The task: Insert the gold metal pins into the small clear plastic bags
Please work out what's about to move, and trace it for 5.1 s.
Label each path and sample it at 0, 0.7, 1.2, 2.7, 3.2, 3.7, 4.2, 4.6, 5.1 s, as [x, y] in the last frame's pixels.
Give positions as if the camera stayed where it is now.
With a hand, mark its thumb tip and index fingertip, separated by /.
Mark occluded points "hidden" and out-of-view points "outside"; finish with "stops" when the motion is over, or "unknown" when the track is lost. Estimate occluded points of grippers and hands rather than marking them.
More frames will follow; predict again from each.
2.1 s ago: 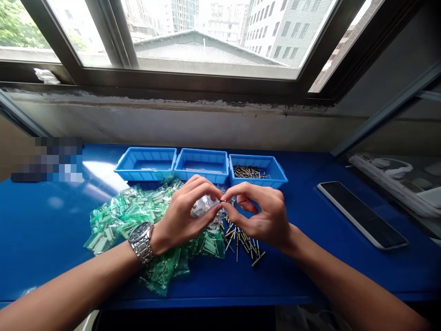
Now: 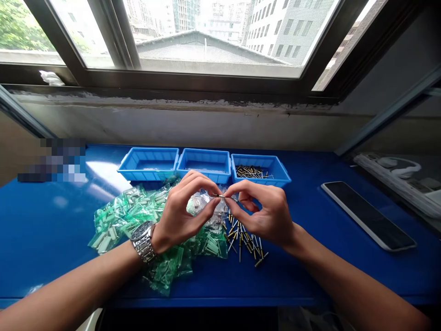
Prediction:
gold metal pin: hidden hidden hidden hidden [255, 238] [249, 223] [238, 203] [234, 204] [223, 200]
left hand: [220, 199]/[221, 196] [220, 197]/[221, 193] [221, 197]/[221, 194] [219, 191]/[218, 193] [217, 192]/[220, 200] [218, 195]/[220, 201] [219, 196]/[222, 201] [219, 195]/[223, 199] [227, 205]/[225, 200]
right hand: [227, 200]/[227, 199] [226, 198]/[225, 198] [227, 198]/[227, 196] [239, 218]/[238, 218] [260, 233]/[257, 231] [256, 224]/[259, 227] [248, 214]/[253, 217] [237, 204]/[234, 203] [227, 204]/[226, 200]

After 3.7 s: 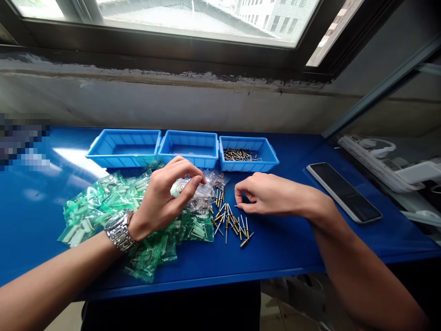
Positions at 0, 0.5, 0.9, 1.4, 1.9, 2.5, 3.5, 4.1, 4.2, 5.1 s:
gold metal pin: [236, 206] [225, 187] [220, 187] [208, 183] [206, 181] [208, 183] [207, 179] [207, 180] [207, 180] [209, 185]
left hand: [202, 178]/[205, 185] [204, 179]/[207, 184] [203, 179]/[208, 183] [212, 188]/[210, 183] [207, 183]/[207, 179] [210, 188]/[211, 185] [207, 182]/[205, 178] [207, 183]/[207, 179] [206, 182]/[206, 178] [212, 188]/[211, 185]
right hand: [243, 206]/[245, 209] [235, 197]/[240, 200] [223, 187]/[220, 187] [212, 188]/[211, 183] [208, 186]/[208, 183] [211, 186]/[212, 185] [213, 182]/[214, 180] [214, 183]/[215, 181] [212, 183]/[213, 182] [211, 187]/[211, 184]

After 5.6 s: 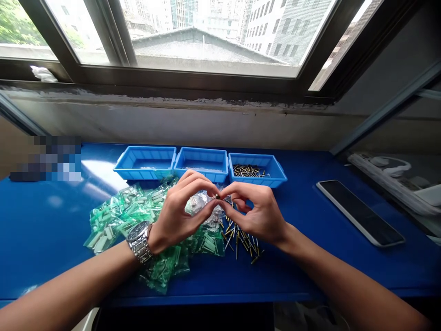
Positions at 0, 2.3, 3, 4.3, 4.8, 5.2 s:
gold metal pin: [257, 257] [257, 257] [257, 257] [224, 191] [215, 187] [219, 191]
left hand: [220, 199]/[221, 196] [210, 192]/[208, 213] [213, 193]/[210, 214] [221, 197]/[221, 188] [215, 189]/[213, 188] [217, 194]/[216, 194]

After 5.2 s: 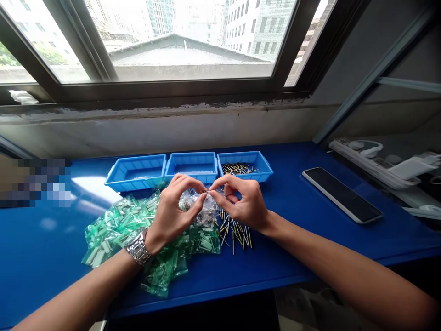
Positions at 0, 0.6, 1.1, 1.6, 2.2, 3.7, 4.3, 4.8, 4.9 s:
gold metal pin: hidden hidden hidden hidden hidden hidden [223, 205] [212, 202] [212, 202]
left hand: [207, 194]/[206, 194] [208, 196]/[207, 195] [211, 198]/[210, 198] [209, 197]/[209, 195] [211, 199]/[210, 199] [199, 191]/[205, 203] [206, 195]/[208, 196] [213, 205]/[215, 200] [214, 205]/[215, 201]
right hand: [210, 195]/[212, 193] [207, 201]/[208, 199] [211, 199]/[212, 197] [208, 201]/[209, 199] [210, 200]/[211, 198] [241, 224]/[236, 221] [229, 209]/[232, 208] [216, 204]/[219, 203] [216, 205]/[219, 204]

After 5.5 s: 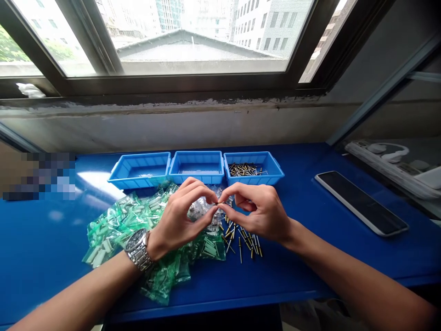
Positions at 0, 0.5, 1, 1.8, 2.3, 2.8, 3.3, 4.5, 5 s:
left hand: [219, 207]/[218, 204] [214, 203]/[215, 201] [215, 201]/[214, 199] [216, 203]/[216, 199] [217, 202]/[216, 200] [215, 203]/[215, 199] [216, 202]/[215, 200] [211, 197]/[214, 205] [209, 197]/[213, 208]
right hand: [220, 207]/[221, 205] [218, 207]/[217, 205] [221, 202]/[223, 201] [215, 206]/[215, 203] [221, 203]/[223, 202] [221, 205]/[222, 203] [221, 204]/[222, 203] [269, 243]/[263, 239] [265, 246]/[264, 246]

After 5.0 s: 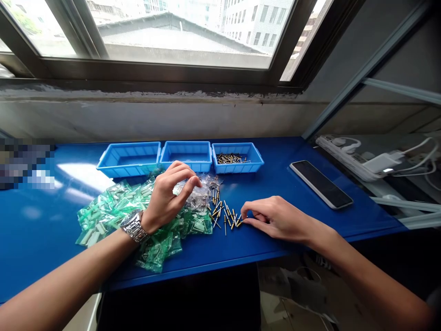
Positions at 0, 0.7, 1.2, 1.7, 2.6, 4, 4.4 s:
gold metal pin: [240, 222] [237, 205] [204, 179] [200, 174] [203, 179] stops
left hand: [199, 179]/[202, 189] [202, 181]/[204, 189] [205, 182]/[204, 177] [201, 176]/[199, 173] [204, 180]/[204, 177] [205, 181]/[206, 178] [202, 181]/[201, 178]
right hand: [246, 221]/[245, 221] [245, 204]/[247, 206] [211, 180]/[213, 180] [204, 178]/[204, 177] [205, 183]/[204, 181] stops

